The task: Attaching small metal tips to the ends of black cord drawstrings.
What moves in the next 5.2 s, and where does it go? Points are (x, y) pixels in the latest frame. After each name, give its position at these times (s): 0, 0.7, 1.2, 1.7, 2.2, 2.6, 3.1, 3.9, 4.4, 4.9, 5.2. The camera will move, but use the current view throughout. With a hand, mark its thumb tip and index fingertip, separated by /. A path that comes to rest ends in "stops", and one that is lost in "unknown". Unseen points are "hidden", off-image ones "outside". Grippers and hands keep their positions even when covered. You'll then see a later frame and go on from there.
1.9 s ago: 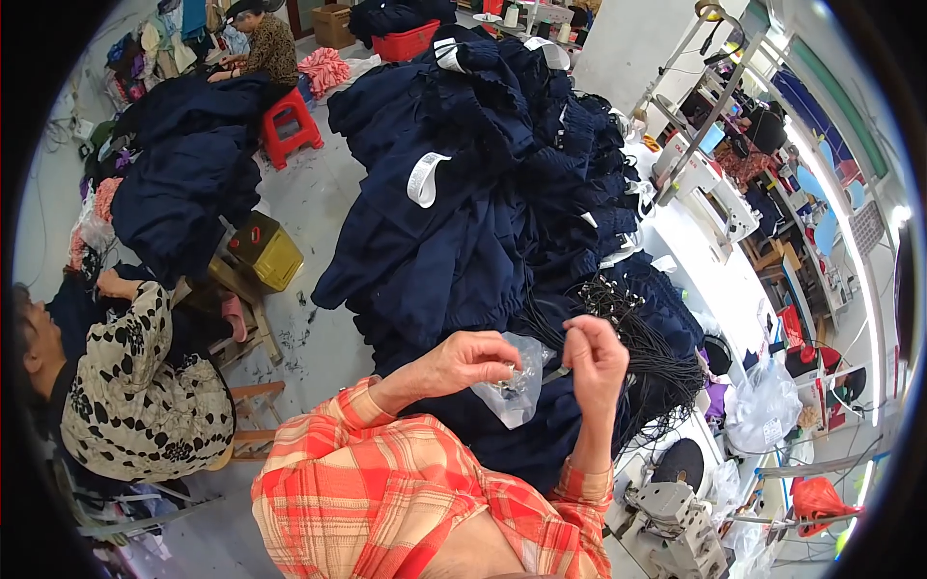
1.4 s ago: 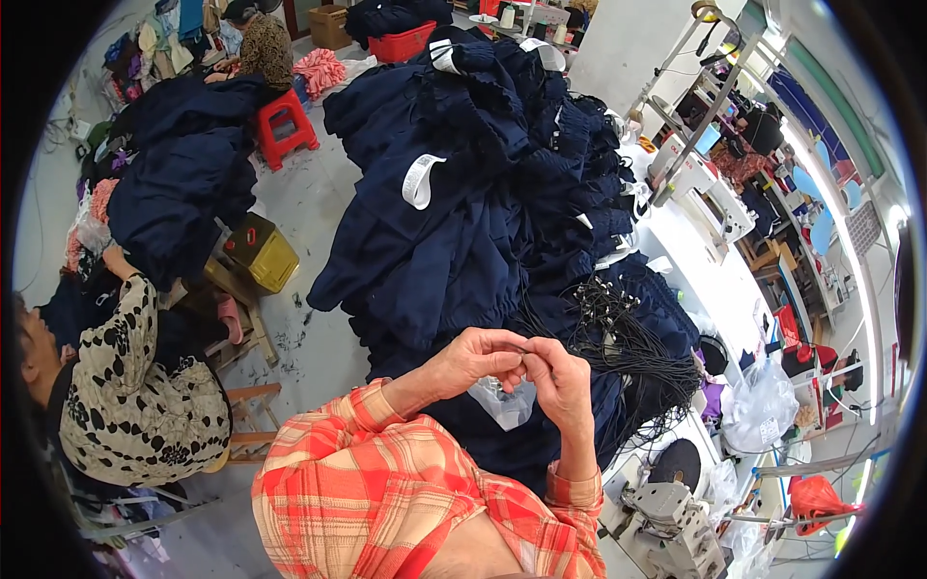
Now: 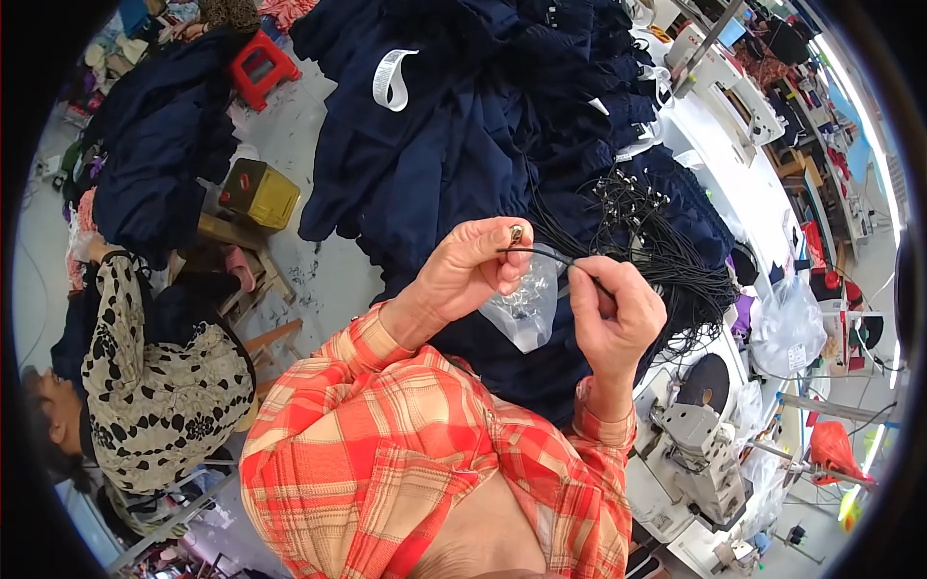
black cord drawstring: (565, 261) (565, 260) (560, 263) (557, 268) (548, 269) (560, 271) (566, 271) (551, 263) (552, 265) (557, 274) (550, 276)
small metal cord tip: (516, 232) (517, 233) (520, 235) (537, 254) (544, 267) (547, 264) (554, 257) (540, 253) (538, 257) stops
left hand: (504, 223)/(524, 242) (502, 225)/(525, 240) (507, 229)/(529, 241) (527, 257)/(543, 254) (543, 270)/(550, 259) (539, 272)/(556, 254) (538, 255)/(564, 252) (531, 251)/(557, 248) (534, 255)/(552, 253) (516, 253)/(542, 257) (523, 262)/(543, 262)
right hand: (577, 268)/(581, 263) (571, 268)/(586, 261) (567, 269)/(577, 269) (552, 265)/(563, 257) (552, 264)/(545, 246) (551, 269)/(552, 264) (551, 265)/(557, 258) (545, 264)/(555, 255) (550, 271)/(561, 265) (565, 273)/(575, 267) (565, 278)/(571, 270)

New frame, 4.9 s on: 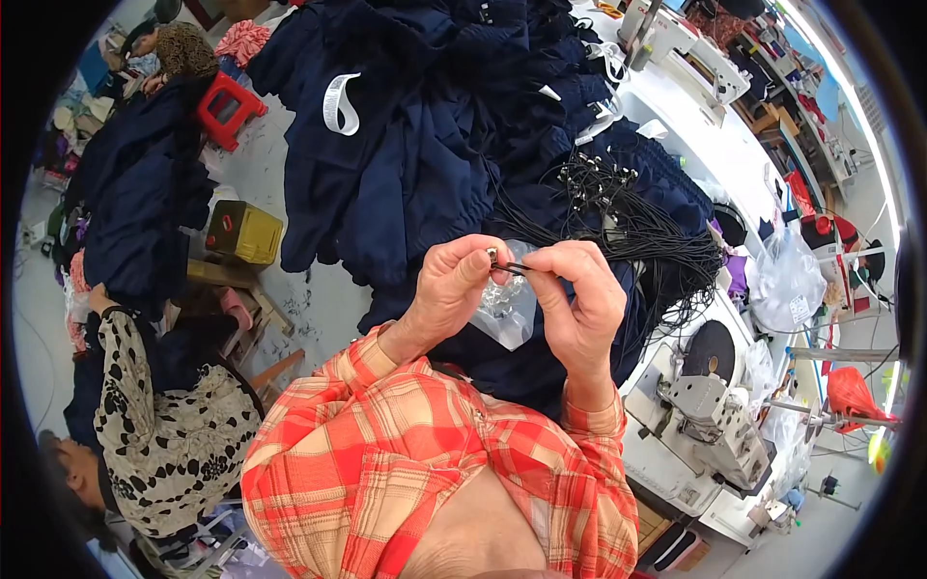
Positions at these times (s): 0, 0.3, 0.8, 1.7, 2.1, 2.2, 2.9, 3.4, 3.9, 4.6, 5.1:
black cord drawstring: (521, 269) (516, 272) (515, 265) (516, 272) (511, 253) (529, 264) (522, 271) (590, 242) hidden hidden hidden
small metal cord tip: (492, 255) (498, 259) (502, 259) (505, 267) (508, 253) (519, 261) (535, 277) (586, 230) hidden hidden hidden
black cord drawstring: hidden hidden hidden hidden hidden hidden hidden hidden hidden (522, 215) (537, 234)
left hand: (479, 255)/(508, 254) (488, 262)/(510, 259) (496, 266)/(513, 264) (504, 263)/(512, 246) (502, 261)/(504, 259) (506, 263)/(509, 260) (503, 262)/(509, 266) (476, 255)/(490, 268) (496, 302)/(512, 282) (497, 311)/(512, 298) (442, 243)/(464, 229)
right hand: (530, 267)/(537, 259) (532, 272)/(535, 263) (534, 271)/(531, 257) (529, 269)/(529, 266) (519, 265)/(522, 253) (518, 267)/(524, 250) (526, 282)/(537, 267) (594, 228)/(596, 217) (529, 210)/(531, 207) (531, 209)/(535, 208) (545, 233)/(543, 227)

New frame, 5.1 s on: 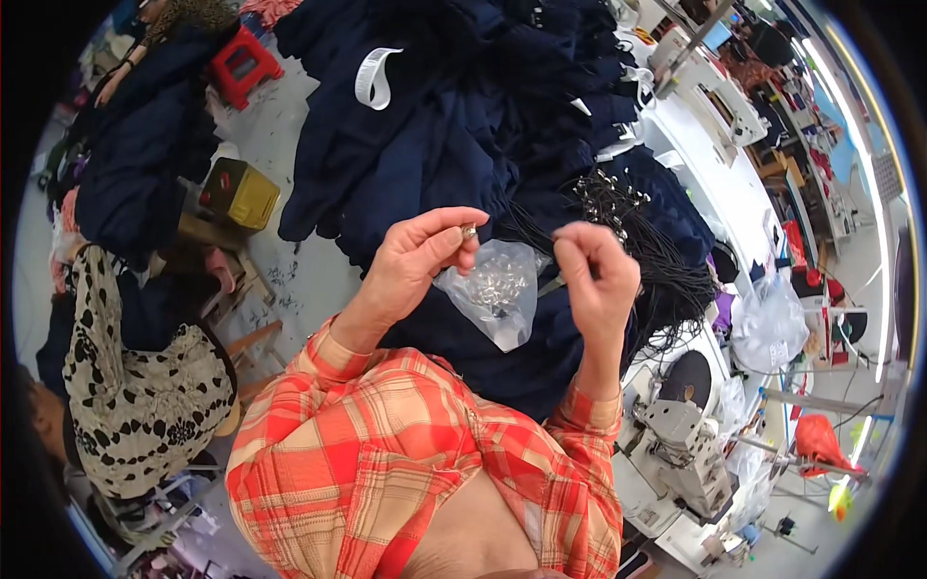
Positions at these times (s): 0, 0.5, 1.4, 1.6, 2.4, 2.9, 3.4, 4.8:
black cord drawstring: (556, 240) (514, 247) (510, 240) (509, 242) (517, 257) (518, 257) (511, 265) (528, 254)
small metal cord tip: (469, 230) (484, 224) (494, 231) (498, 233) (502, 250) (507, 250) (498, 256) (517, 248)
left hand: (462, 234)/(484, 223) (471, 222)/(496, 217) (482, 232)/(506, 227) (483, 235)/(506, 227) (501, 261)/(511, 240) (505, 262)/(513, 242) (497, 267)/(507, 252) (517, 259)/(526, 246)
right hand: (564, 241)/(563, 235) (517, 254)/(523, 246) (519, 240)/(521, 238) (515, 242)/(519, 240) (518, 261)/(526, 259) (516, 261)/(521, 253) (512, 265)/(520, 260) (525, 255)/(532, 254)

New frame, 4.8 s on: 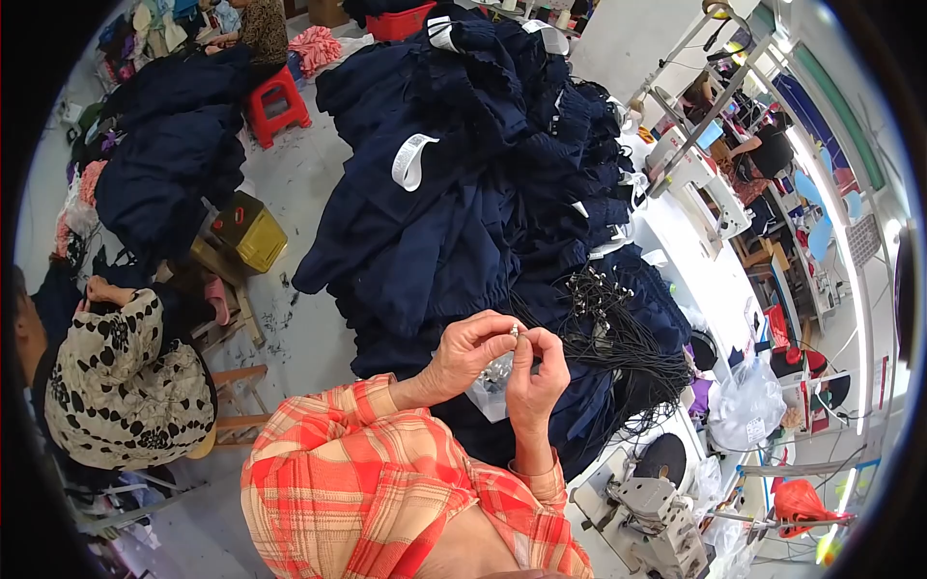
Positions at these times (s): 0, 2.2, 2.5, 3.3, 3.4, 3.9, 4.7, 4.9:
black cord drawstring: (523, 337) (532, 347) (530, 347) (519, 349) (518, 352) (562, 343) hidden hidden
small metal cord tip: (514, 331) (521, 342) (521, 343) (510, 341) (511, 346) (576, 339) hidden hidden
left hand: (513, 341)/(523, 330) (519, 352)/(528, 346) (515, 353)/(525, 348) (500, 338)/(502, 338) (501, 339)/(500, 340) (499, 333)/(502, 342) (492, 381)/(509, 365) (491, 378)/(504, 366)
right hand: (521, 338)/(527, 337) (535, 346)/(536, 341) (531, 344)/(534, 340) (509, 349)/(518, 336) (507, 351)/(517, 339) (572, 341)/(572, 328) (500, 298)/(508, 299) (514, 298)/(517, 297)

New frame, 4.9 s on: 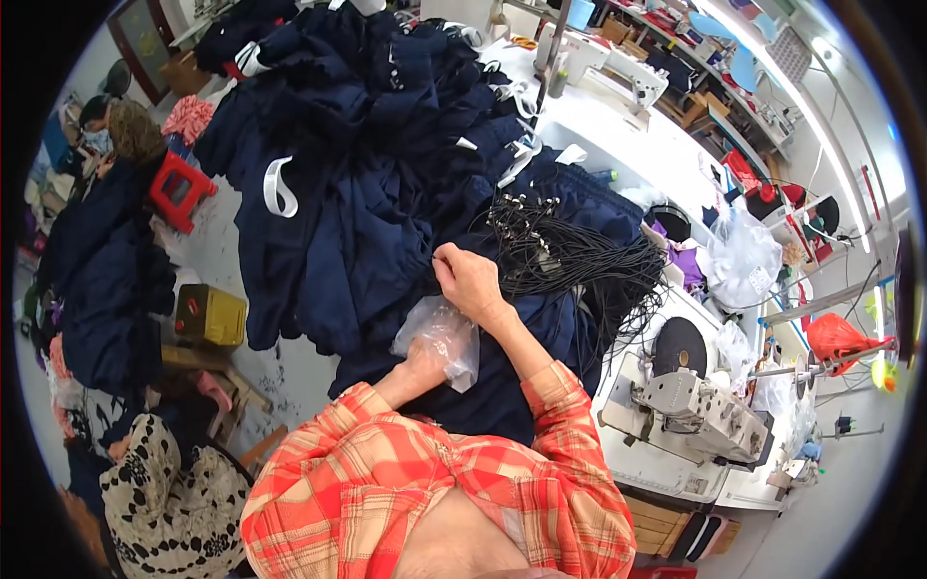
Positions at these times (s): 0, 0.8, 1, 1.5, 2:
black cord drawstring: (433, 261) (438, 281) (445, 284) (415, 306) (435, 316)
left hand: (464, 345)/(470, 327) (446, 361)/(448, 351) (428, 365)/(435, 357) (416, 320)/(425, 309) (422, 318)/(438, 306)
right hand: (441, 261)/(444, 259) (443, 288)/(445, 281) (446, 294)/(446, 286) (434, 312)/(425, 300) (432, 318)/(422, 303)

